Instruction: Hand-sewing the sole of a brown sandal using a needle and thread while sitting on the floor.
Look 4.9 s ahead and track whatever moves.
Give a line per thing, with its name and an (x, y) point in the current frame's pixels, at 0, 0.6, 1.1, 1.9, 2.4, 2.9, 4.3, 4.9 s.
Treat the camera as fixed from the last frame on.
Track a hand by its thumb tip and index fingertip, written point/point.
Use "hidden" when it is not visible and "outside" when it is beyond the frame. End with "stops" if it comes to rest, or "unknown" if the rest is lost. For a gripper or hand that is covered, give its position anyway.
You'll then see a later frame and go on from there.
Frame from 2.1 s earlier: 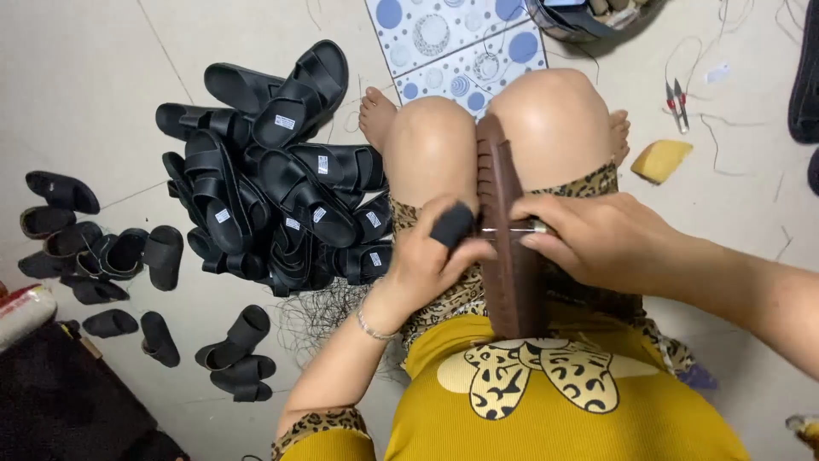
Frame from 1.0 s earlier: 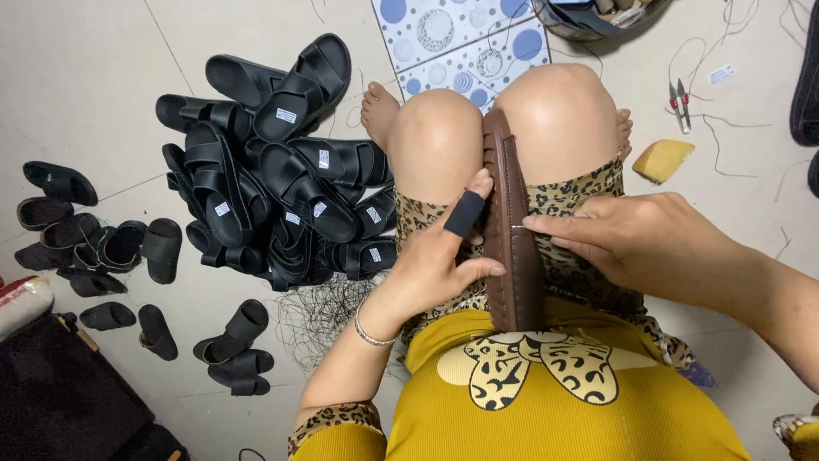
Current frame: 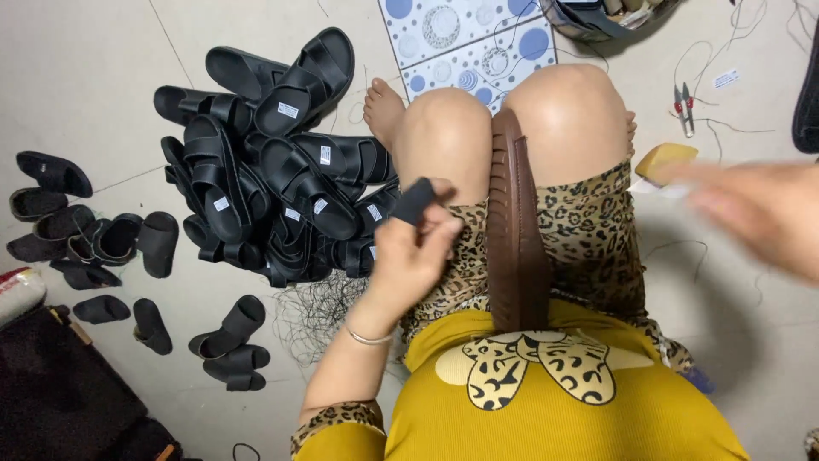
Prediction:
sewing awl: (697, 192) (565, 219) (543, 220) (607, 212) (564, 238) hidden (565, 213) (524, 206)
brown sewing thread: hidden hidden hidden (558, 219) (519, 250) hidden hidden hidden
left hand: (459, 222)/(449, 193) (497, 245)/(492, 208) (466, 220)/(440, 170) (489, 259)/(473, 274) (494, 302)/(490, 312) (460, 274)/(462, 292) (504, 251)/(494, 149) (499, 237)/(473, 168)
right hand: (703, 191)/(664, 173) (581, 236)/(541, 216) (534, 233)/(526, 189) (570, 222)/(570, 235) (522, 250)/(499, 246) (700, 145)/(725, 115) (585, 233)/(532, 210) (528, 211)/(524, 201)

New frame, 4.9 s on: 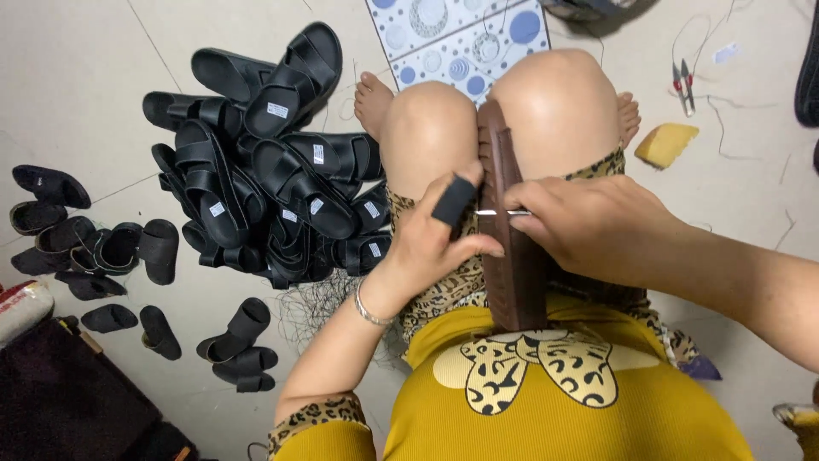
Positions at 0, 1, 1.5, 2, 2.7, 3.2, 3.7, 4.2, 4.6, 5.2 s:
sewing awl: (522, 213) (613, 206) (607, 225) (602, 240) (721, 120) (562, 214) (520, 206) (577, 207) (614, 244) (609, 211)
brown sewing thread: hidden (560, 208) hidden hidden (585, 125) (587, 139) (587, 139) (591, 141) (601, 143) (557, 160)
left hand: (498, 245)/(470, 176) (496, 258)/(485, 279) (435, 260)/(440, 246) (437, 220)/(459, 223) (297, 112)/(282, 125) (500, 255)/(485, 155) (495, 240)/(461, 165) (491, 223)/(490, 196) (440, 209)/(431, 176) (291, 188)/(291, 175)
right hand: (526, 219)/(522, 207) (581, 217)/(585, 240) (535, 223)/(529, 223) (569, 242)/(558, 203) (674, 137)/(678, 88) (588, 228)/(528, 210) (516, 215)/(520, 196) (609, 203)/(552, 175) (567, 267)/(569, 274) (706, 118)/(713, 87)

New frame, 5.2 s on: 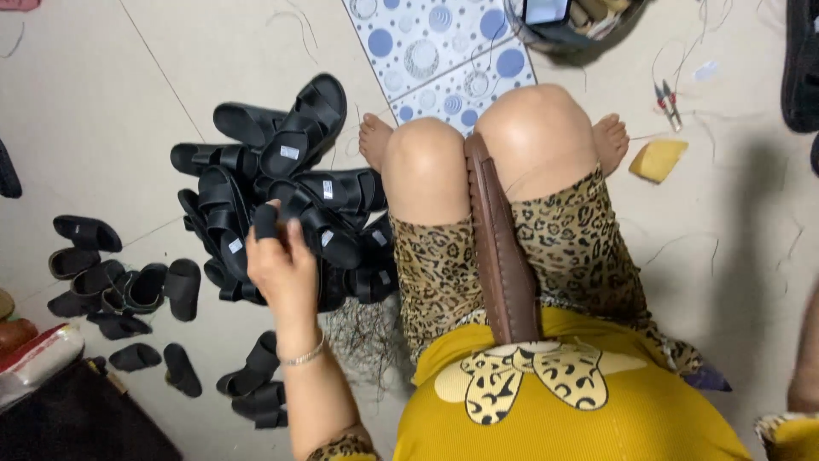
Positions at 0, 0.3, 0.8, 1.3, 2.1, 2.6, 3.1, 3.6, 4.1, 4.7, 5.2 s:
brown sandal: (500, 239) (500, 239) (504, 243) (507, 246) (509, 250) (509, 248) (507, 235) (517, 231) stops
sewing awl: (578, 229) (575, 216) (597, 209) (727, 162) (640, 219) (592, 250) (569, 241) (559, 235) (712, 247) (615, 289) (613, 279)
brown sewing thread: (530, 187) (517, 194) (595, 196) hidden hidden hidden hidden hidden (641, 245) (556, 273) (544, 235)
left hand: (297, 224)/(298, 212) (470, 270)/(455, 270) (498, 272)/(448, 284) (433, 299)/(450, 297) (493, 340)/(471, 290) (473, 259)/(436, 187) (515, 262)/(485, 164) (474, 278)/(486, 258) (464, 236)/(456, 201) (271, 243)/(265, 228) (428, 241)/(427, 227)
right hand: (661, 144)/(663, 117) (538, 212)/(532, 161) (559, 214)/(536, 242) (657, 153)/(650, 140) (569, 275)/(568, 245) (583, 269)/(553, 246) (570, 246)/(535, 234) (552, 245)/(547, 210) (696, 253)/(654, 209) (577, 313)/(587, 329) (565, 251)/(575, 230)

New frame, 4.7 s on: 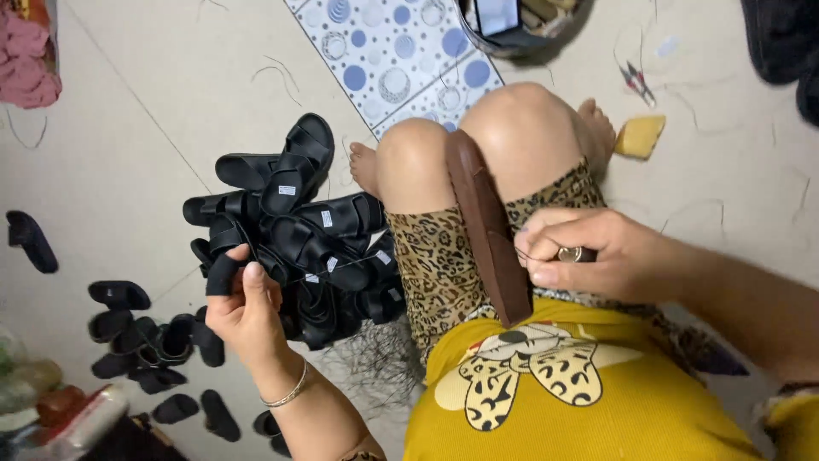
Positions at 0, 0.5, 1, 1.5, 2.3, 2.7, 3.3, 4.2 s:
sewing awl: (572, 255) (567, 245) (562, 236) (557, 226) hidden hidden hidden (535, 214)
brown sewing thread: (514, 248) (501, 216) (507, 225) (503, 228) (500, 256) (521, 226) (565, 149) hidden
left hand: (254, 264)/(248, 252) (393, 239)/(390, 226) (318, 234)/(313, 225) (511, 273)/(505, 289) (452, 291)/(450, 274) (444, 281)/(454, 274) (341, 122)/(363, 123) (472, 245)/(434, 151)
right hand: (539, 284)/(555, 298) (523, 227)/(531, 206) (710, 91)/(714, 97) (510, 233)/(514, 238) (520, 199)/(513, 199) (591, 188)/(585, 157) (529, 175)/(541, 222) (546, 239)/(491, 215)

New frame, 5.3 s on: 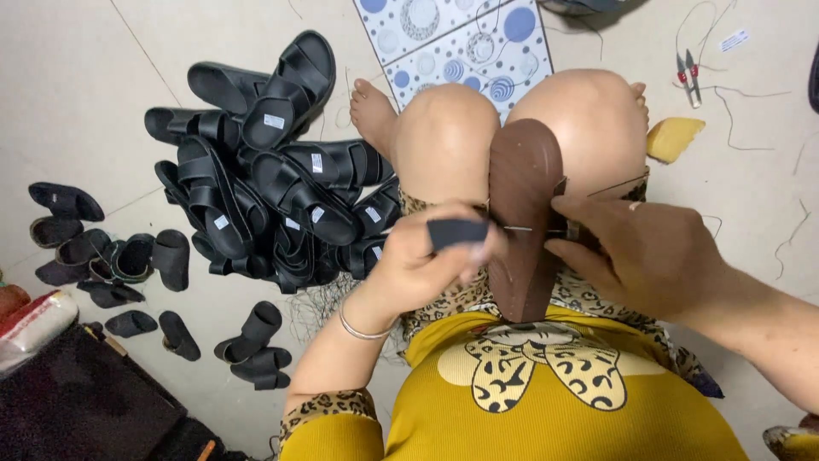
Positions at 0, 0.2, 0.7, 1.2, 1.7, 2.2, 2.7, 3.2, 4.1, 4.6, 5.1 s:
brown sandal: (525, 220) (526, 220) (522, 232) (522, 232) (522, 232) (522, 232) (520, 231) (526, 231) (526, 231) (524, 240) (550, 256)
sewing awl: (564, 232) (632, 231) hidden hidden hidden hidden (593, 230) (567, 221) (595, 224) (576, 224) (561, 224)
brown sewing thread: hidden hidden hidden hidden (570, 275) (597, 149) (597, 147) (602, 129) (612, 125) (602, 164) (624, 151)
left hand: (483, 250)/(498, 234) (505, 246)/(505, 223) (429, 221)/(423, 196) (489, 290)/(504, 289) (371, 14)/outside (413, 163)/(395, 113) (522, 248)/(508, 138) (484, 241)/(479, 211) (421, 237)/(420, 232) (500, 262)/(487, 262) (497, 237)/(497, 226)
right hand: (558, 248)/(559, 203) (657, 233)/(614, 192) (602, 286)/(616, 285) (791, 96)/(799, 105) (685, 260)/(607, 308) (623, 240)/(580, 205) (614, 260)/(550, 220) (561, 235)/(549, 196) (610, 234)/(578, 185) (595, 231)/(524, 216) (559, 231)/(546, 201)

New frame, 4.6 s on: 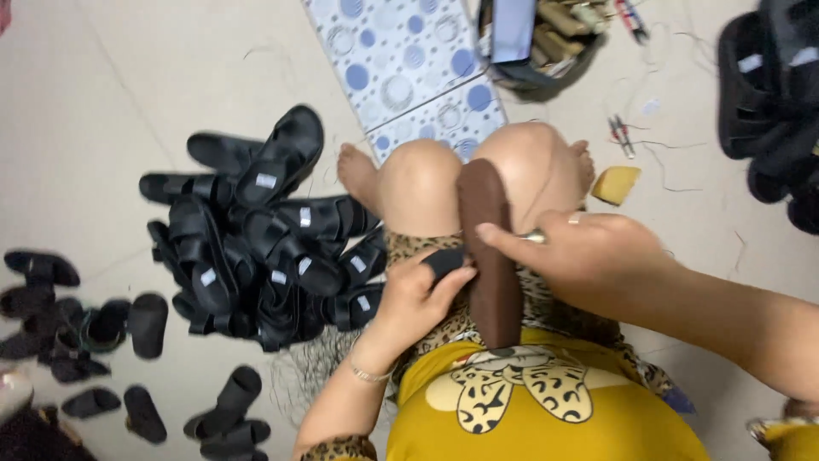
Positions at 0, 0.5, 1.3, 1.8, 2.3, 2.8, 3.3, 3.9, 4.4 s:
brown sandal: (491, 254) (513, 261) (513, 261) (495, 240) (502, 226) (502, 227) (497, 247) stops
sewing awl: (532, 237) (521, 239) (603, 243) (628, 224) (619, 223) hidden hidden hidden hidden
brown sewing thread: (544, 186) (558, 174) (565, 179) (554, 194) (580, 197) (583, 196) (586, 195) (575, 269) hidden
left hand: (473, 272)/(463, 276) (469, 251)/(467, 242) (398, 230)/(370, 205) (547, 292)/(496, 246) (548, 268)/(509, 231) (548, 291)/(502, 236) (356, 227)/(355, 217) (503, 277)/(469, 238) (417, 217)/(412, 226)
right hand: (549, 243)/(489, 232) (521, 247)/(505, 218) (564, 243)/(556, 240) (598, 225)/(595, 234) (607, 197)/(596, 195) (578, 249)/(588, 249) (696, 137)/(684, 137) (556, 273)/(548, 267) (606, 155)/(594, 204)

